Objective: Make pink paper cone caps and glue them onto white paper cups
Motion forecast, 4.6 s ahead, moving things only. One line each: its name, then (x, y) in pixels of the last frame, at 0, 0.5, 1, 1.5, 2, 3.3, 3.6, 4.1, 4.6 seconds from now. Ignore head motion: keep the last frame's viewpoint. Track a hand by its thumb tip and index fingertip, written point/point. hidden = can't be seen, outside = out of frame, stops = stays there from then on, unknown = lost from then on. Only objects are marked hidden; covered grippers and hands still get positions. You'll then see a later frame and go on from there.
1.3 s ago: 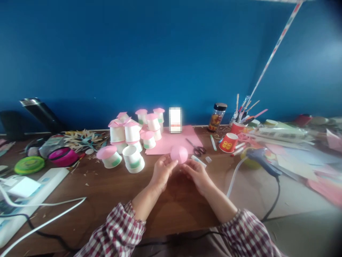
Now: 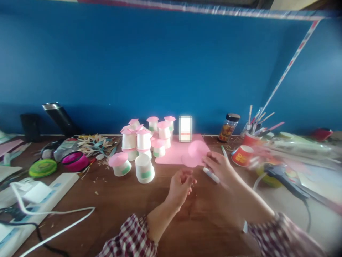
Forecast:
pink paper cone: (198, 150) (180, 146) stops
pink paper circle shaped into a cone: (191, 161) (191, 161) (191, 161) (192, 155) (191, 159) (184, 163) (182, 159) (183, 160) (185, 161)
black-handled scissors: hidden hidden hidden hidden hidden (213, 153) (207, 183) (196, 200) (196, 195)
left hand: (194, 174)/(192, 173) (196, 177)/(195, 174) (197, 179)/(196, 177) (199, 181)/(197, 178) (186, 168)/(184, 164) (183, 167)/(180, 167) (179, 163)/(176, 164) (179, 164)/(175, 165) (181, 166)/(178, 169)
right hand: (201, 156)/(203, 161) (185, 148)/(187, 151) (188, 164)/(191, 157) (193, 158)/(193, 151) (190, 162)/(192, 154) (211, 155)/(209, 155) (208, 187)/(203, 177) (192, 206)/(190, 194) (192, 199)/(190, 188)

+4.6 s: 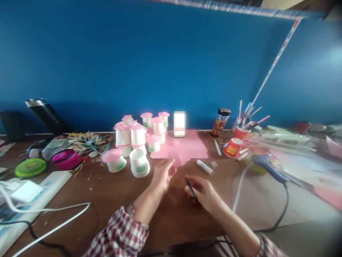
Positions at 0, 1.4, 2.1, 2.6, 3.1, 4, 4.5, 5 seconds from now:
black-handled scissors: (189, 185) (189, 183) (189, 183) (195, 187) (203, 148) (198, 148) stops
right hand: (185, 189)/(184, 179) (187, 187)/(184, 180) (188, 185)/(185, 181) (195, 192)/(199, 187) (203, 151)/(206, 146) unknown

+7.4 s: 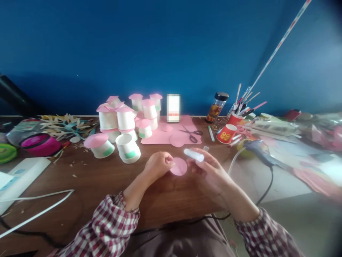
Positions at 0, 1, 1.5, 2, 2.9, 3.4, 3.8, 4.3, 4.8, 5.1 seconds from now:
white glue stick: (194, 155) (181, 165) (179, 167) (183, 165) (186, 163) (182, 165) (183, 166) (184, 164) (180, 167) (196, 155)
right hand: (197, 158)/(192, 150) (180, 169)/(182, 169) (177, 170)/(178, 169) (183, 167)/(184, 169) (184, 166)/(184, 167) (181, 167)/(183, 169) (182, 168)/(184, 170) (183, 167)/(184, 169) (180, 170)/(181, 171) (196, 156)/(197, 151)

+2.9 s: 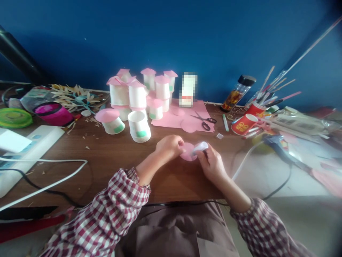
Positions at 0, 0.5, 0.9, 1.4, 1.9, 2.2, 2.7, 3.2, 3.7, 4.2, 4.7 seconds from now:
pink paper circle shaped into a cone: (188, 151) (187, 151) (187, 151) (188, 151) (186, 151) (188, 151) (187, 149) (189, 138) (192, 130) stops
white glue stick: (200, 148) (195, 150) (196, 151) (198, 149) (193, 151) (212, 142) (221, 131) (225, 131) (230, 131) stops
left hand: (184, 151)/(183, 146) (183, 150)/(183, 146) (184, 150)/(183, 146) (184, 150)/(183, 146) (185, 151)/(183, 146) (184, 150)/(183, 141) (183, 147)/(183, 141) (189, 138)/(185, 132) (188, 132)/(185, 133) (188, 134)/(185, 134) (190, 134)/(187, 135)
right hand: (197, 151)/(196, 152) (193, 152)/(194, 154) (194, 153)/(195, 156) (195, 153)/(195, 155) (192, 155)/(192, 156) (211, 143)/(212, 138) (222, 131)/(225, 130) (211, 130)/(209, 127) (200, 132)/(199, 140) (196, 135)/(195, 138) (196, 133)/(195, 138)

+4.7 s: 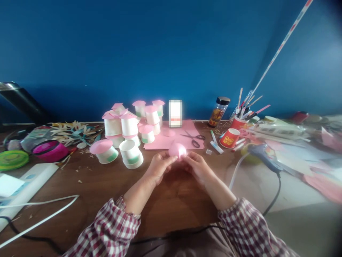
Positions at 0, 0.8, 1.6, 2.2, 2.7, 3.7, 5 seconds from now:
pink paper circle shaped into a cone: (177, 151) (177, 151) (176, 152) (177, 151) (177, 151) (176, 134) (176, 135)
left hand: (178, 156)/(176, 156) (180, 156)/(173, 150) (181, 157)/(171, 146) stops
right hand: (183, 155)/(185, 158) (182, 154)/(184, 158) (180, 156)/(181, 161) (180, 157)/(181, 162) (181, 156)/(182, 161) (178, 137)/(181, 139) (184, 151)/(181, 150)

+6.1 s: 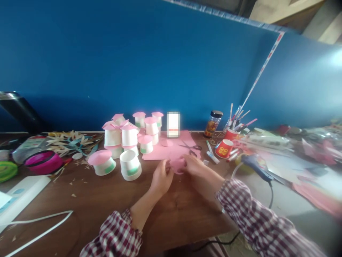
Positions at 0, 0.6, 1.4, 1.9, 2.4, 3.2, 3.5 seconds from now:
pink paper circle: (177, 163) (177, 157) (170, 156) (167, 155) (166, 148) stops
black-handled scissors: (191, 148) (191, 148) (191, 149) (192, 148) (188, 156) (177, 169) (178, 168)
left hand: (173, 168)/(170, 160) (175, 165)/(169, 158) (167, 161)/(165, 162) (164, 158)/(163, 157) (164, 151)/(161, 150) stops
right hand: (179, 171)/(180, 159) (177, 167)/(182, 156) (194, 153)/(194, 152) (194, 148)/(192, 141) (187, 160)/(184, 155) (176, 174)/(173, 168) (176, 172)/(173, 168)

